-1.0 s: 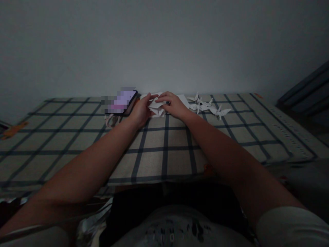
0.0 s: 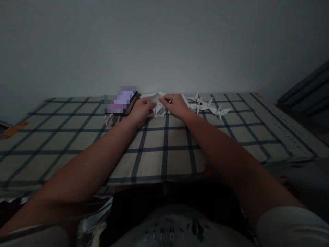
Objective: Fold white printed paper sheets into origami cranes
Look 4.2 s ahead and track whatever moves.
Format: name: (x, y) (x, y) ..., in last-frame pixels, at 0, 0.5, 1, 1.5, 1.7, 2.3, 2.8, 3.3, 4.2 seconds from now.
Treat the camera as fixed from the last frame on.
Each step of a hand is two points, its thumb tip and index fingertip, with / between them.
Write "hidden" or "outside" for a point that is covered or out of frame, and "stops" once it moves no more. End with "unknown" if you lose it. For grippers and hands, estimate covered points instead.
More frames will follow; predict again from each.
folded white origami paper: (158, 104) (154, 98) (156, 102) (158, 103) stops
left hand: (158, 105)/(159, 101) (156, 98)/(156, 98) (157, 100)/(156, 101) (159, 104)/(160, 100) (160, 105)/(160, 101) (160, 106)/(161, 101) (162, 108)/(162, 102) (162, 106)/(160, 98) (162, 110)/(160, 97)
right hand: (159, 99)/(161, 104) (161, 94)/(159, 99) (158, 100)/(157, 101) (158, 101)/(160, 103) (158, 102)/(161, 103) (159, 103)/(161, 104) (160, 103)/(162, 101) (161, 101)/(162, 97) (162, 99)/(163, 95)

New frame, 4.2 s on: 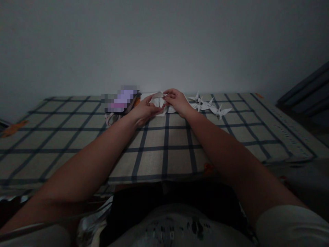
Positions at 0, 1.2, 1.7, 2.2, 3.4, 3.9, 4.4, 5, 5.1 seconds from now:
folded white origami paper: (159, 102) (159, 105) (158, 107) (157, 109) (155, 108) stops
left hand: (163, 110)/(161, 96) (161, 99)/(160, 102) stops
right hand: (163, 98)/(164, 94) (160, 102)/(161, 104) (159, 103)/(162, 105) (158, 104)/(160, 107) (156, 105)/(158, 108) (159, 101)/(160, 104) (158, 103)/(159, 105) stops

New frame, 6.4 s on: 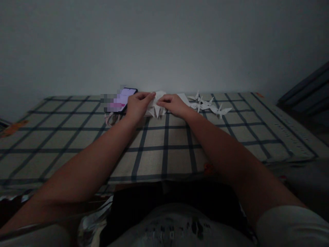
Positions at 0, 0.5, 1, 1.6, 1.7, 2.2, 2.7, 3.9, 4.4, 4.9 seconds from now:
folded white origami paper: (155, 107) (155, 107) (157, 105) (155, 106) (155, 106) (156, 102) (157, 100) (159, 99) stops
left hand: (155, 94)/(153, 97) (154, 93)/(152, 96) (158, 99)/(154, 102) (154, 93)/(154, 99) (154, 92)/(154, 98) (149, 88)/(153, 93) (148, 85)/(156, 92) (158, 96)/(160, 97) (159, 100)/(158, 99) (157, 96)/(160, 98)
right hand: (157, 103)/(157, 106) (156, 104)/(157, 106) (158, 101)/(158, 103) (157, 102)/(157, 104) (157, 103)/(156, 104) (158, 99)/(158, 99) (160, 97)/(160, 97) (161, 95)/(163, 97) stops

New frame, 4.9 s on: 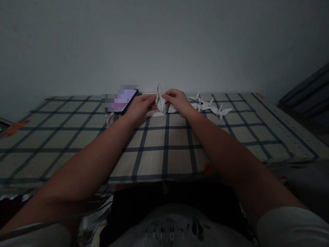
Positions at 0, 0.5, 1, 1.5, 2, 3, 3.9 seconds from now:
folded white origami paper: (160, 99) (160, 101) (160, 103) (161, 105) (160, 105) (161, 106) (159, 101)
left hand: (158, 96)/(161, 99) (158, 97)/(158, 99) (158, 101)/(157, 103) (160, 104)/(157, 106) (160, 106)/(158, 107) (161, 104)/(159, 107) (155, 96)/(156, 96)

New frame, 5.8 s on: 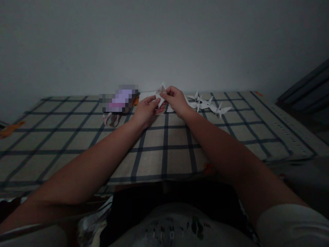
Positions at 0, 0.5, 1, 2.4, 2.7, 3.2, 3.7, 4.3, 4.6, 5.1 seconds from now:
folded white origami paper: (161, 95) (163, 94) (164, 94) (157, 101) (160, 106) (160, 103) (159, 104) (159, 100) stops
left hand: (163, 98)/(163, 99) (161, 101)/(163, 103) (163, 105)/(162, 106) (158, 98)/(156, 105) (162, 102)/(159, 108) (162, 102)/(158, 109) unknown
right hand: (160, 93)/(166, 96) (162, 92)/(168, 95) (162, 92)/(168, 94) (157, 98)/(161, 99) (158, 96)/(165, 100) (163, 87)/(165, 98) (158, 95)/(167, 101) (158, 98)/(163, 100) (162, 89)/(165, 100) (164, 87)/(163, 95)

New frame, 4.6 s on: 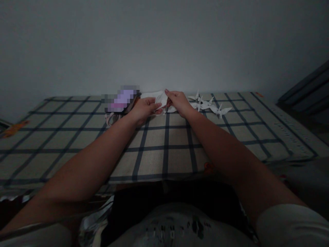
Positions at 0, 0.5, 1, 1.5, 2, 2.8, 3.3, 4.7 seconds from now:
folded white origami paper: (161, 100) (163, 101) (159, 101) (160, 106) (163, 109) (163, 112) (164, 110) (166, 101)
left hand: (164, 105)/(163, 105) (163, 107)/(164, 106) (160, 102)/(159, 103) (163, 105)/(162, 105) (163, 109)/(163, 107) (164, 112)/(164, 111) (166, 109)/(165, 110) (167, 110)/(169, 105)
right hand: (163, 90)/(166, 100) (165, 88)/(164, 96) (161, 94)/(161, 93) (164, 111)/(164, 109) (166, 112)/(165, 109) (166, 115)/(166, 111) (166, 113)/(166, 110) (168, 103)/(168, 103)

